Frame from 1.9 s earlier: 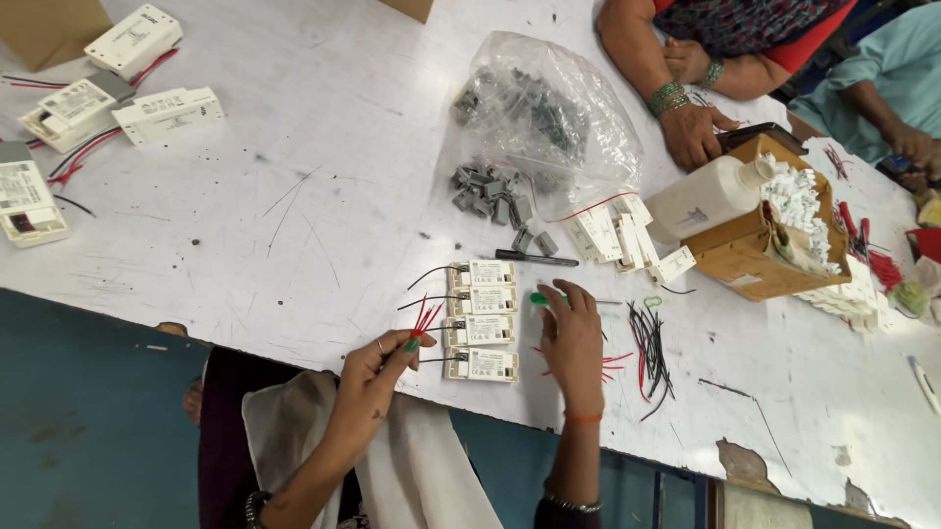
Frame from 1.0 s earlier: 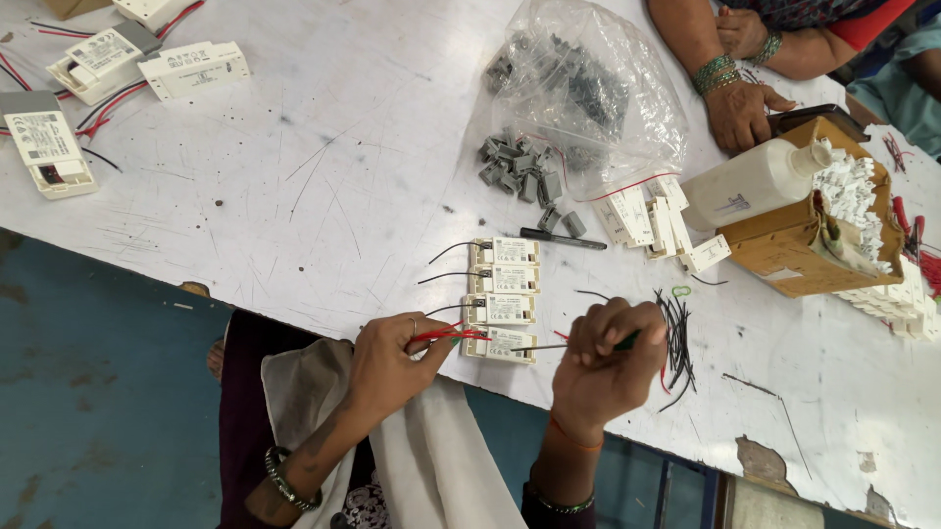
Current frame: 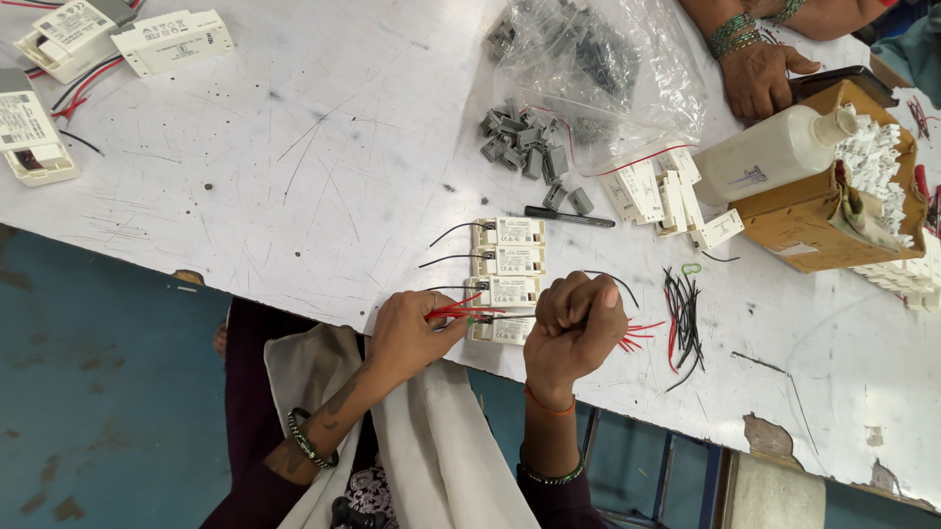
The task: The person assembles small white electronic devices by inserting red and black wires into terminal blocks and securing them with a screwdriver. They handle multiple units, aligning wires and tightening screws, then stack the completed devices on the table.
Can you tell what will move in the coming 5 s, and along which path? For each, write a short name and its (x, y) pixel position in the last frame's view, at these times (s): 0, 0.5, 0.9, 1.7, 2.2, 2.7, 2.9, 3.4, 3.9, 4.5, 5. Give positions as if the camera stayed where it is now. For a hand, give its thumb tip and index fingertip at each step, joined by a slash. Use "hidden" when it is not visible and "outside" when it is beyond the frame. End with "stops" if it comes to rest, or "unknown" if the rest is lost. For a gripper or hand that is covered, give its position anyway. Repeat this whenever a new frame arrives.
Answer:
green-handled screwdriver: (553, 314) (550, 314) (547, 310) (539, 313) (542, 311) (553, 281) (545, 278) (540, 278) (536, 278) (543, 280) (559, 254)
bunch of short red wires: (453, 310) (455, 312) (457, 316) (453, 319) (401, 251) (468, 262) (460, 264) (459, 268) (463, 272) (398, 226) (471, 237)
left hand: (464, 322)/(457, 316) (463, 323)/(458, 317) (465, 328)/(460, 324) (460, 328)/(457, 320) (400, 265)/(396, 260) (472, 278)/(465, 278) (463, 281)/(457, 279) (462, 284)/(457, 282) (464, 285)/(461, 283) (404, 233)/(401, 232) (471, 244)/(474, 237)
right hand: (614, 289)/(581, 317) (610, 286)/(582, 318) (601, 276)/(580, 314) (583, 290)/(562, 323) (588, 287)/(567, 321) (610, 250)/(584, 283) (598, 246)/(573, 281) (588, 245)/(564, 279) (580, 250)/(561, 284) (592, 254)/(570, 285) (611, 222)/(588, 255)

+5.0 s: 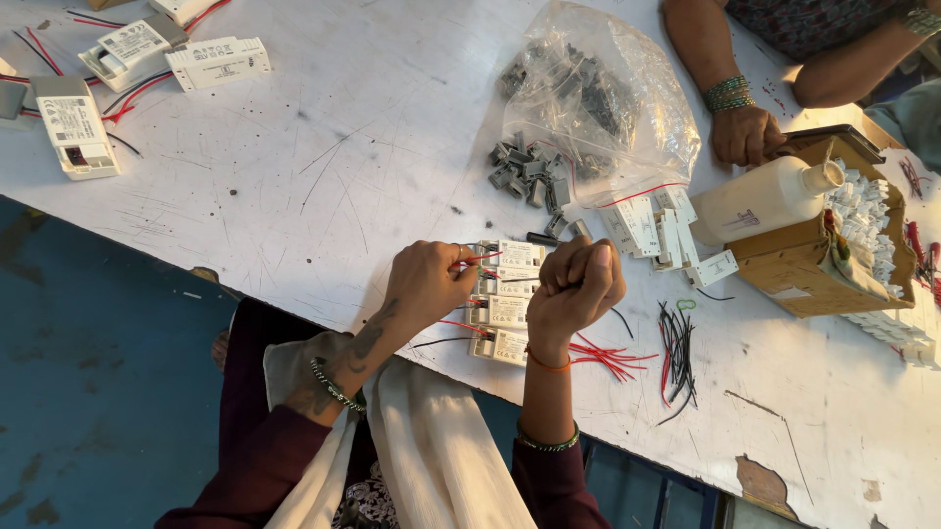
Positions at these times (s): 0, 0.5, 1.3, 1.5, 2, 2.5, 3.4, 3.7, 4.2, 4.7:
green-handled screwdriver: (556, 278) (546, 268) (539, 265) (541, 265) (534, 259) (542, 275) (545, 231) stops
bunch of short red wires: (473, 259) (458, 261) (457, 263) (460, 264) (466, 269) (412, 216) (479, 241) stops
left hand: (473, 265)/(477, 259) (457, 269)/(461, 266) (456, 273)/(461, 269) (456, 274)/(462, 271) (467, 282)/(469, 279) (414, 229)/(411, 233) (471, 238)/(470, 243) (468, 239)/(470, 244) stops
right hand: (606, 250)/(584, 281) (587, 236)/(561, 268) (575, 236)/(556, 271) (581, 235)/(562, 268) (560, 228)/(550, 265) (587, 254)/(566, 283) (585, 196)/(564, 229) stops

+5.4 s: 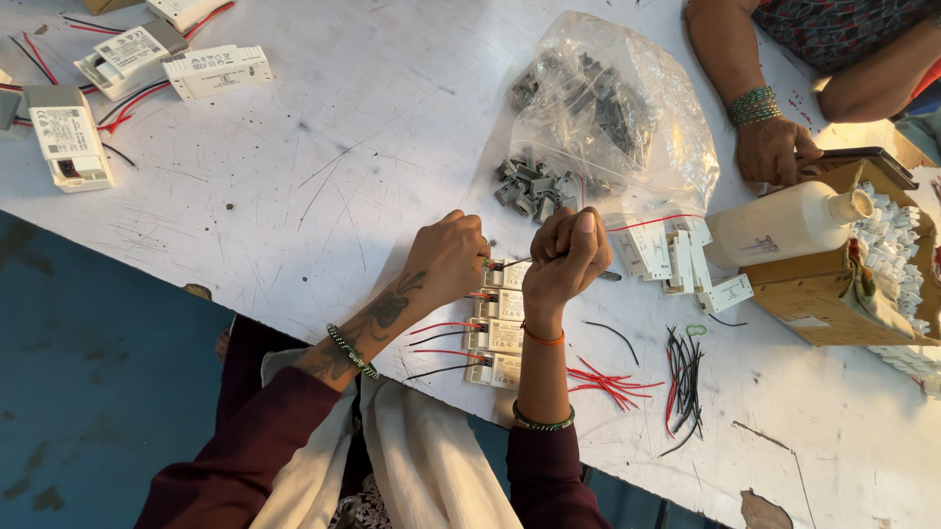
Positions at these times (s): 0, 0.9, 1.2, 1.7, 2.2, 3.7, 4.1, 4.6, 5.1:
green-handled screwdriver: (550, 254) (620, 279) (591, 285) (614, 296) stops
bunch of short red wires: (487, 264) (469, 244) stops
white electronic device: (494, 370) (494, 370) (494, 370) (494, 370) (494, 370) (489, 345) (496, 364) (483, 363) (470, 340)
grey plastic end cap: hidden hidden hidden (563, 239) (477, 254) (445, 306) (473, 354) (498, 366) (496, 366)
left hand: (473, 255)/(478, 262) (414, 230)/(416, 223) (413, 243)/(418, 239) (410, 240)/(418, 235) (466, 279)/(466, 238) (453, 327)/(457, 279) (474, 377)/(491, 334) (473, 357)/(489, 345) (482, 346)/(469, 315)
right hand: (593, 216)/(570, 251) (631, 274)/(620, 284) (580, 279)/(580, 264) (559, 236)/(566, 235) (498, 263)/(498, 257) (494, 360)/(488, 325) (496, 376)/(506, 339) (494, 381)/(498, 345) (486, 387)/(494, 342)

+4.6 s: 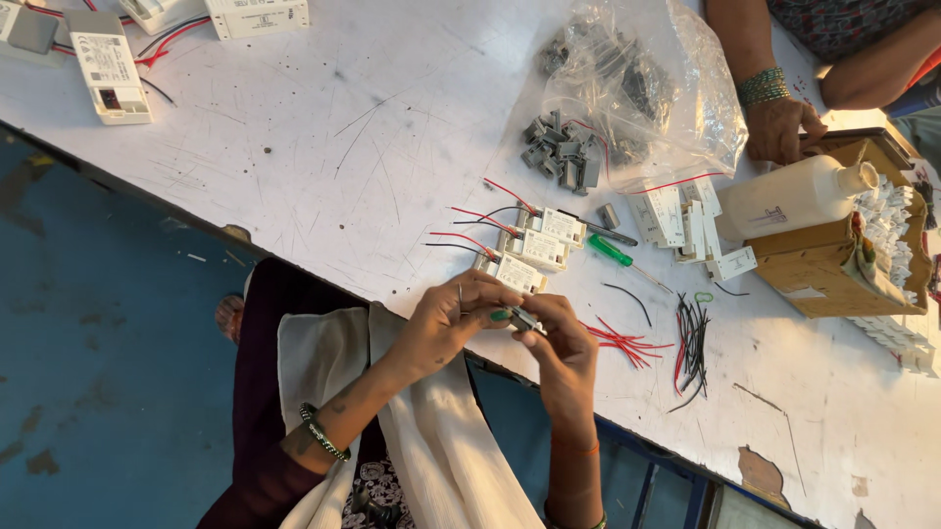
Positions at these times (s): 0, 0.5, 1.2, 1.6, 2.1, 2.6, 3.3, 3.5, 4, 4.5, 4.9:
white electronic device: (512, 314) (500, 293) (504, 315) (519, 320) (517, 317) (515, 314) (504, 331) (504, 334) (500, 332) (511, 361) (487, 321)
grey plastic end cap: (523, 320) (521, 320) (502, 310) (502, 316) (503, 315) (506, 316) (493, 334) (487, 335) (491, 331) (519, 364) (489, 295)
left hand: (499, 311)/(516, 300) (510, 300)/(497, 270) (476, 316)/(482, 306) (477, 310)/(486, 309) (485, 315)/(486, 314) (483, 326)/(486, 325) (484, 347)/(501, 288) (498, 350)/(510, 298) (476, 363)/(503, 281) (519, 406)/(535, 325) (493, 350)/(482, 267)
right hand: (521, 334)/(523, 301) (512, 340)/(520, 297) (505, 334)/(492, 299) (501, 336)/(500, 294) (503, 335)/(504, 297) (507, 342)/(511, 313) (481, 348)/(488, 311) (491, 342)/(498, 306) (483, 343)/(489, 313) (492, 369)/(513, 341) (492, 319)/(481, 299)

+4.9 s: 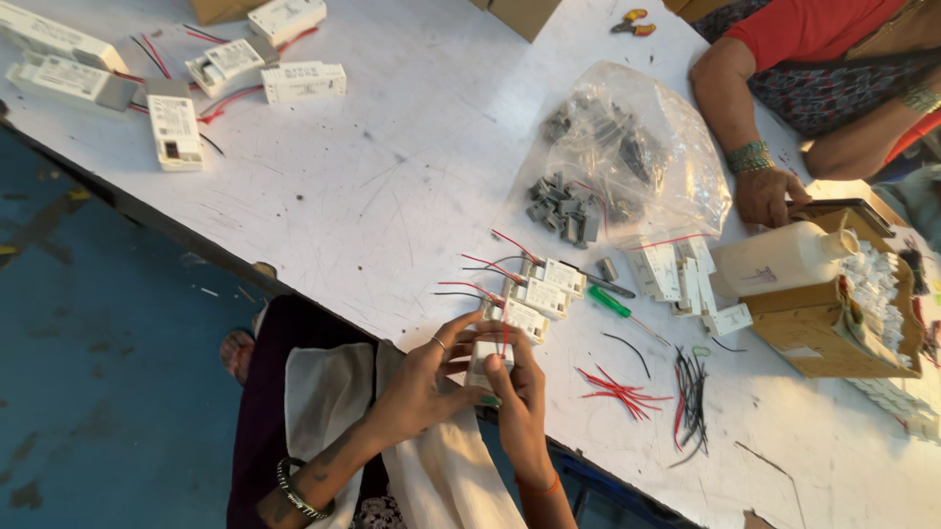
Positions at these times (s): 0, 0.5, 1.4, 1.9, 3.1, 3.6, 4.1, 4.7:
white electronic device: (490, 363) (411, 268) (396, 253) stops
white electronic device: (518, 319) (518, 319) (512, 315) (503, 316) (508, 326) (505, 332) (505, 330) (488, 343)
grey plastic end cap: (493, 338) (410, 234) (393, 210) stops
grey plastic end cap: (607, 269) (607, 269) (608, 268) (559, 343) (498, 321) (492, 326) (489, 334) (480, 342)
left hand: (494, 391)/(486, 311) (407, 261)/(393, 231) (488, 327)/(494, 298) (469, 309)/(474, 297) (463, 341)/(475, 329) (471, 342)/(475, 337) (473, 338)/(474, 336) (479, 372)/(485, 309)
right hand: (495, 361)/(484, 342) (580, 346)/(586, 329) (611, 272)/(600, 250) (544, 350)/(565, 319) (507, 345)/(496, 312) (501, 347)/(493, 326) (501, 350)/(498, 329) (472, 359)/(479, 320)

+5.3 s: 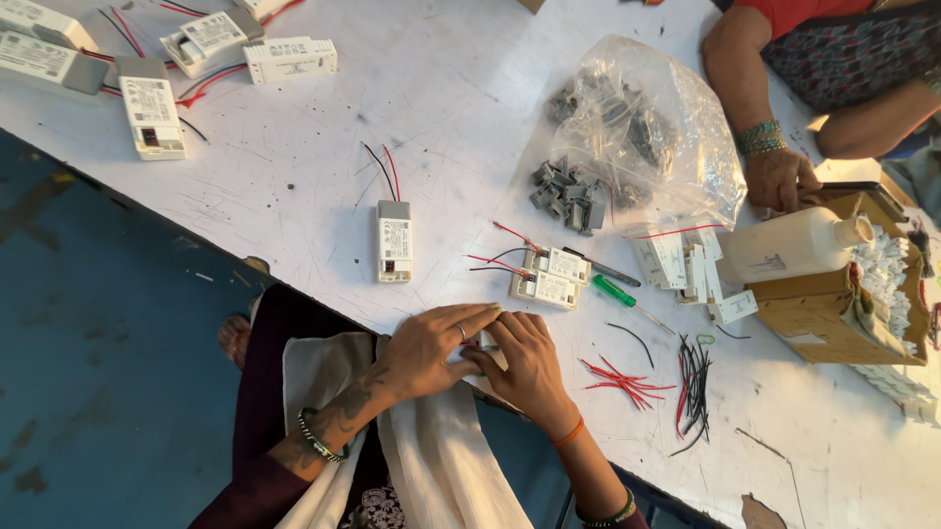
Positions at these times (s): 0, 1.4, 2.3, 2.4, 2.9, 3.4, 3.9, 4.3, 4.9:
white electronic device: (487, 350) (461, 307) (418, 212) stops
white electronic device: (545, 289) (545, 289) (545, 289) (545, 289) (540, 291) (521, 295) (520, 297) (522, 328) (524, 326)
grey plastic end cap: (473, 342) (470, 286) (414, 180) stops
grey plastic end cap: hidden hidden hidden (589, 216) (576, 230) (545, 341) (551, 345) (518, 322) (509, 321)
left hand: (482, 367)/(498, 308) (472, 321)/(454, 268) (493, 286)/(515, 257) (493, 285)/(509, 257) (494, 291)/(507, 279) (467, 289)/(481, 281) (477, 305)/(489, 290) (474, 321)/(498, 313) (473, 325)/(490, 320)
right hand: (467, 352)/(482, 322) (520, 309)/(531, 276) (593, 223)/(589, 218) (590, 237)/(589, 229) (571, 232)/(575, 216) (554, 337)/(547, 321) (540, 357)/(549, 318) (513, 341)/(514, 303) (509, 346)/(505, 309)

